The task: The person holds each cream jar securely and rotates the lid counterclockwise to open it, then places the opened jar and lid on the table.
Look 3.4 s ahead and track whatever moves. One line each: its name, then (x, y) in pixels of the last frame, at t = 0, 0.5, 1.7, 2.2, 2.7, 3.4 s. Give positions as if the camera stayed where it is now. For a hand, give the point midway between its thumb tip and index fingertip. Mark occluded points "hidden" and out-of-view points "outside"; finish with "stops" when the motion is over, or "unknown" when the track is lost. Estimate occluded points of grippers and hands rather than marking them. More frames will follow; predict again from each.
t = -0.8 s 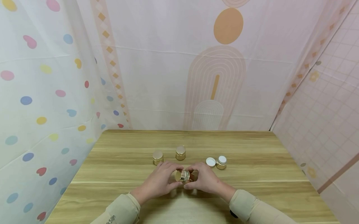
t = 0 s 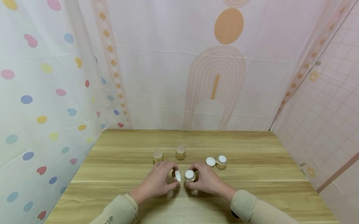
gold cream jar: (190, 176) (192, 177) (223, 174) stops
gold lid with white lining: (177, 176) (178, 178) (203, 175) (210, 173) stops
left hand: (170, 176) (171, 179) (196, 175) (202, 174) (203, 174) (201, 172)
right hand: (180, 178) (181, 178) (212, 175) stops

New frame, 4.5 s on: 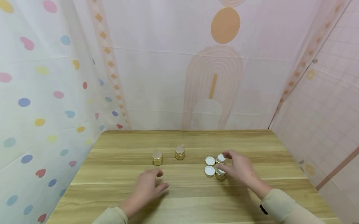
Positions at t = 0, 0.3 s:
right hand: (211, 159) (190, 154)

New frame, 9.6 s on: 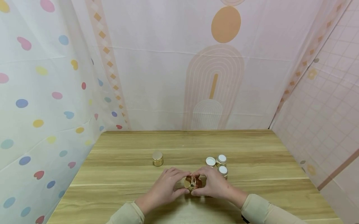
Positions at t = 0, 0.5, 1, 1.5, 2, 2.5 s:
gold lid with white lining: (190, 182) (190, 183) (189, 181) (188, 178) (187, 176) (186, 175)
left hand: (182, 181) (182, 182) (181, 180) (181, 176) (179, 174) (179, 172)
right hand: (183, 184) (183, 184) (182, 184) (180, 180) (178, 178) (178, 177)

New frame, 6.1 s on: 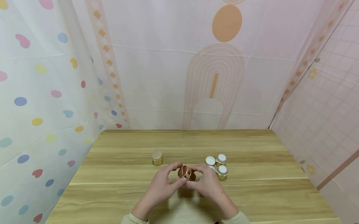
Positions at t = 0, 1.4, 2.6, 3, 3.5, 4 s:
gold cream jar: (191, 175) (189, 178) (189, 178) (189, 180) (188, 179) (192, 183)
gold lid with white lining: (185, 172) (182, 175) (182, 175) (182, 178) (179, 176) (178, 179)
left hand: (177, 170) (177, 171) (179, 172) (177, 177) (176, 175) (174, 178)
right hand: (176, 175) (175, 177) (175, 178) (174, 180) (175, 181) (182, 186)

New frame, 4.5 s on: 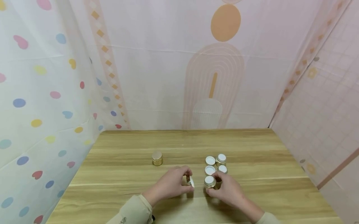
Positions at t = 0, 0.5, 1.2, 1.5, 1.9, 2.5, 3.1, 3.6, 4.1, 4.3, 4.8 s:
gold cream jar: (210, 182) (220, 180) stops
gold lid with white lining: (190, 182) (206, 181) (209, 183) (211, 181) (210, 182) (210, 179) (210, 179) (210, 179) (210, 179) (210, 179) hidden
gold cream jar with lid: (157, 159) (157, 159) (157, 159) (157, 159) (157, 159) (157, 159) (157, 159) (158, 158) (160, 158) (167, 163) (175, 173)
left hand: (184, 182) (199, 183) (202, 185) (203, 184) (203, 184) (182, 187) (147, 162) (152, 158) (154, 160) (160, 165) (169, 172)
right hand: (200, 185) (210, 183) (211, 184) (213, 184) (212, 185) (215, 179) (187, 177) (170, 176) (169, 173) (168, 167) (170, 169)

